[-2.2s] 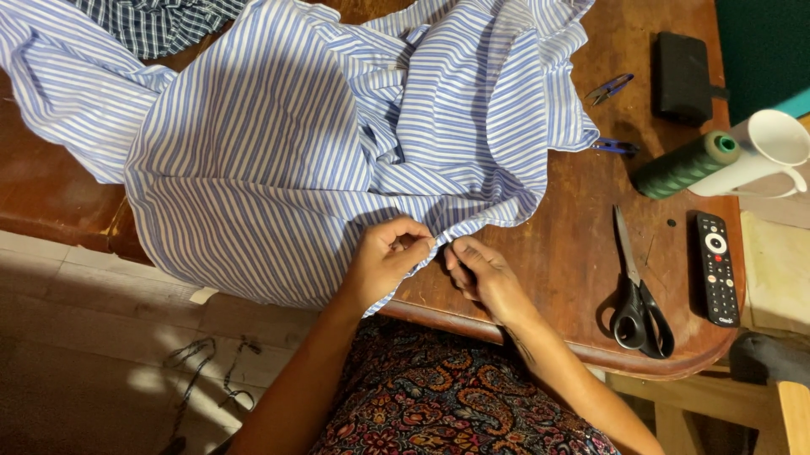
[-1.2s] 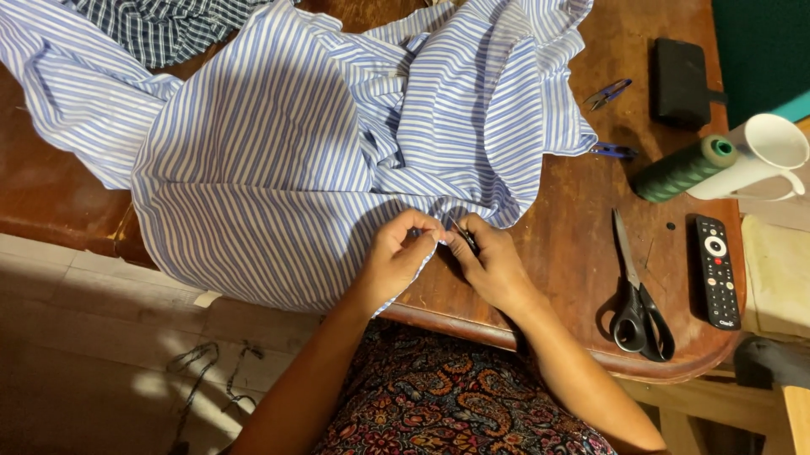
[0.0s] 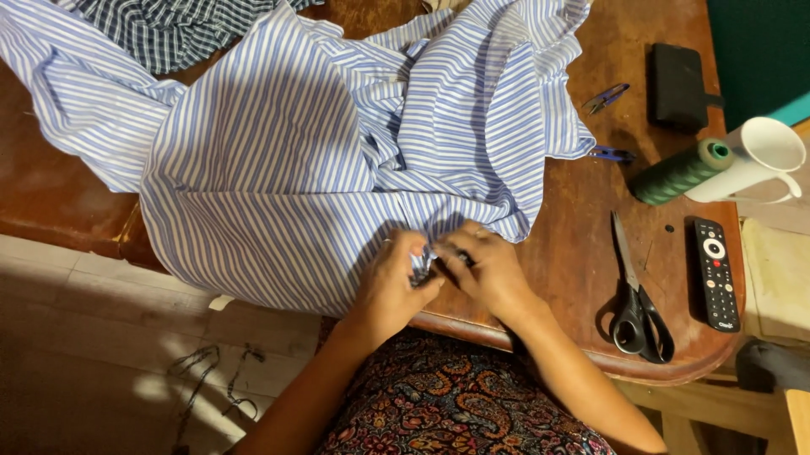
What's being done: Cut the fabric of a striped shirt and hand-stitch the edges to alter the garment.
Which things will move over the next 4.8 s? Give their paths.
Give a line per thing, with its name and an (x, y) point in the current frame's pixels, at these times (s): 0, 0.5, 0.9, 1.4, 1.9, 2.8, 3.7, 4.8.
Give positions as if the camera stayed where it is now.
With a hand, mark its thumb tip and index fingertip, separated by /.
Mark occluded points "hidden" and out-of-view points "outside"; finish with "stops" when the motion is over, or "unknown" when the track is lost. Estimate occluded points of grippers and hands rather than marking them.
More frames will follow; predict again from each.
small black thread snips: (461, 257) (491, 225) (489, 243) (481, 235) (463, 235) (494, 189) (431, 265) (435, 264)
left hand: (440, 283)/(424, 246) (449, 254)/(449, 244) (444, 254)/(444, 246) (448, 259)/(442, 253) (445, 257)/(437, 257) (402, 253)/(411, 246) (397, 239)/(397, 235) (401, 244)/(399, 236)
right hand: (440, 257)/(438, 248) (475, 232)/(472, 235) (457, 259)/(454, 220) (455, 244)/(469, 244) (453, 248)/(444, 253) (478, 202)/(472, 203) (433, 249)/(408, 268) (433, 244)/(410, 265)

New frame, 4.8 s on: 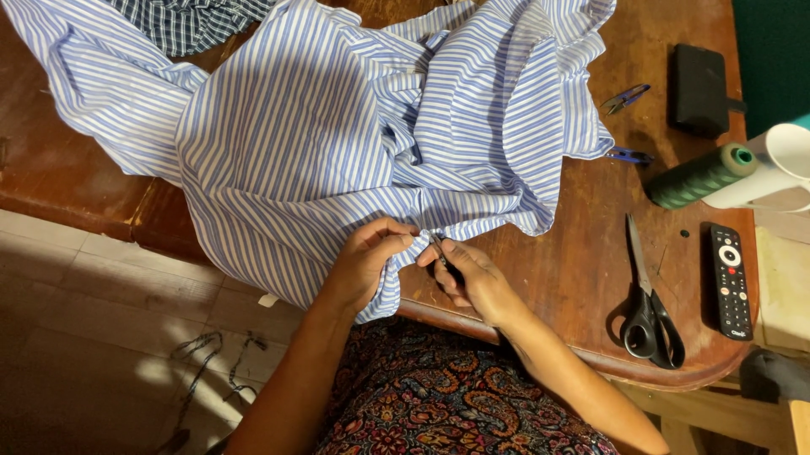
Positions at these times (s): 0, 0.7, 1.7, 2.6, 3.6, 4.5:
small black thread snips: (447, 260) (444, 262) (498, 268) (501, 227) (542, 258) (528, 277)
left hand: (413, 239)/(411, 231) (412, 237)/(412, 233) (411, 235)/(411, 234) (457, 255)/(448, 249) (396, 298)/(394, 303) (435, 327)/(428, 300)
right hand: (446, 240)/(421, 261) (444, 242)/(419, 262) (456, 272)/(466, 253) (479, 219)/(484, 218) (518, 264)/(525, 261) (501, 293)/(494, 272)

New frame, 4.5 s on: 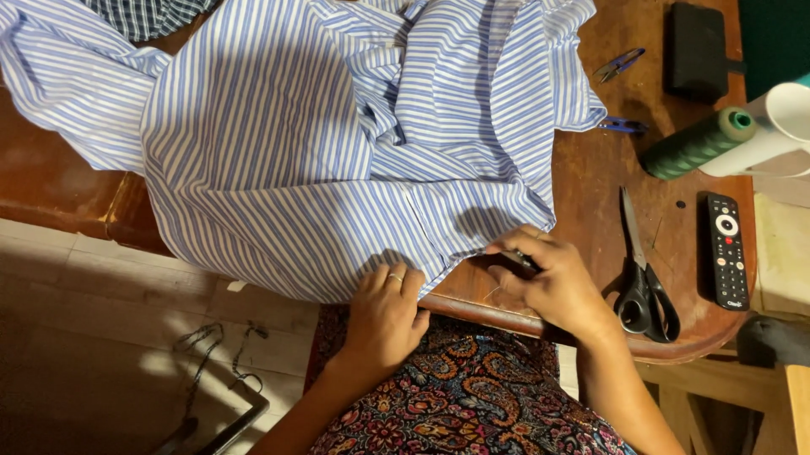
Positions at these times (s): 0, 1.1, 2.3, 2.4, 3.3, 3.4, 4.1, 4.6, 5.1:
small black thread snips: (518, 258) (491, 265) (487, 277) (481, 281) (476, 278) (476, 278) (478, 281) (477, 281) (486, 283)
left hand: (426, 312)/(417, 285) (438, 299)/(444, 286) (459, 260)/(463, 251) (459, 257)/(463, 248) stops
right hand: (491, 275)/(483, 254) (479, 276)/(467, 257) (502, 268)/(468, 286) (491, 268)/(459, 289) (482, 261)/(460, 283) (482, 260)/(460, 282) (480, 258)/(462, 282) (478, 257)/(462, 281) (486, 255)/(469, 279)

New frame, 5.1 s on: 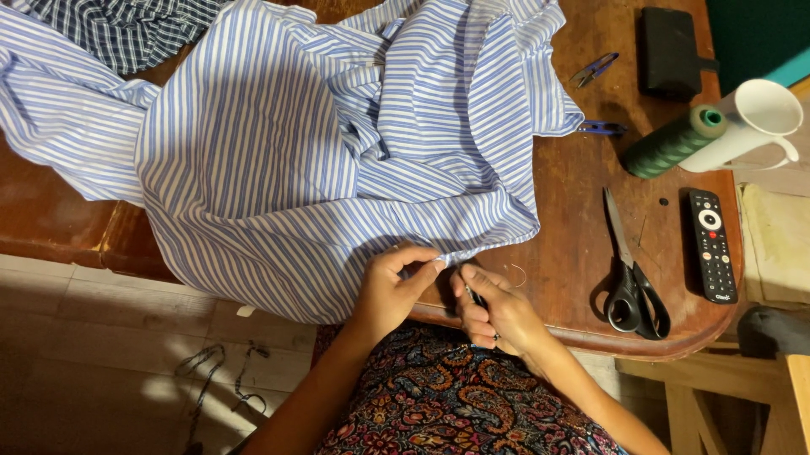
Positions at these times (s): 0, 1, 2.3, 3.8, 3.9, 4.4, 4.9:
small black thread snips: (471, 291) (458, 288) (499, 246) (462, 286) stops
right hand: (469, 264)/(454, 288) (459, 268)/(446, 293) (472, 251)/(477, 238) (463, 265)/(450, 291) stops

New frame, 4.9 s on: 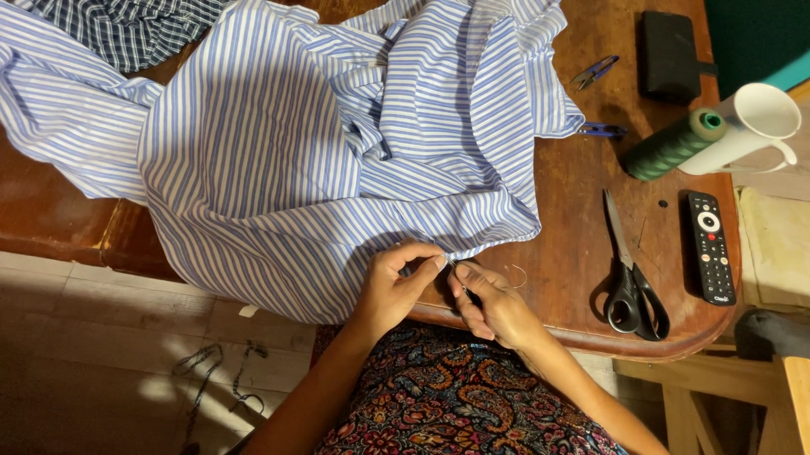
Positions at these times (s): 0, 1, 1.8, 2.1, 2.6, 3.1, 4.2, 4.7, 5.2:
small black thread snips: (464, 288) (482, 260) (467, 287) (466, 287) (465, 287) (464, 286) (470, 290) (490, 265) (476, 277)
left hand: (443, 261)/(447, 253) (444, 262)/(446, 253) (449, 267)/(451, 257) (447, 267)/(450, 256) (446, 267)/(449, 256) (449, 272)/(449, 259) (450, 272)/(452, 260) (448, 272)/(446, 261) (431, 250)/(426, 241)
right hand: (463, 264)/(453, 290) (458, 254)/(459, 253) (475, 270)/(452, 289) (473, 269)/(452, 289) (471, 268)/(452, 289) (468, 265)/(450, 286) (469, 266)/(455, 289) (451, 269)/(457, 252) (476, 262)/(454, 269)

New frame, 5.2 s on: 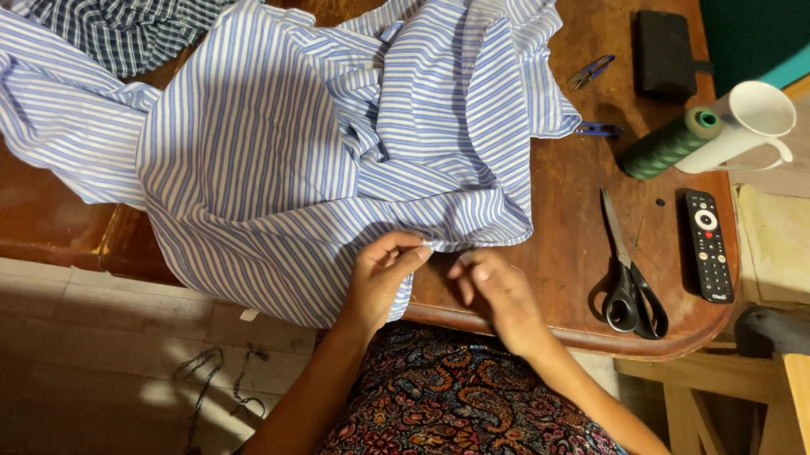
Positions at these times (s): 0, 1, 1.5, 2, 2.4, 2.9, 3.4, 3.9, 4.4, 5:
small black thread snips: (476, 278) (473, 264) (479, 267) (482, 265) (492, 256) (488, 248) stops
left hand: (431, 252)/(426, 242) (443, 278)/(431, 276) (442, 284)/(435, 277) (446, 282)/(446, 282) (449, 275)/(443, 282) (448, 271)/(440, 271) (439, 275)/(433, 271) (441, 281)/(438, 276) stops
right hand: (476, 263)/(454, 270) (453, 284)/(452, 272) (448, 277)/(454, 275) (451, 273)/(455, 267) (455, 268)/(465, 261) (448, 265)/(466, 257) (448, 287)/(467, 265) (447, 277)/(466, 263) (446, 271)/(465, 263) (452, 265)/(467, 256)

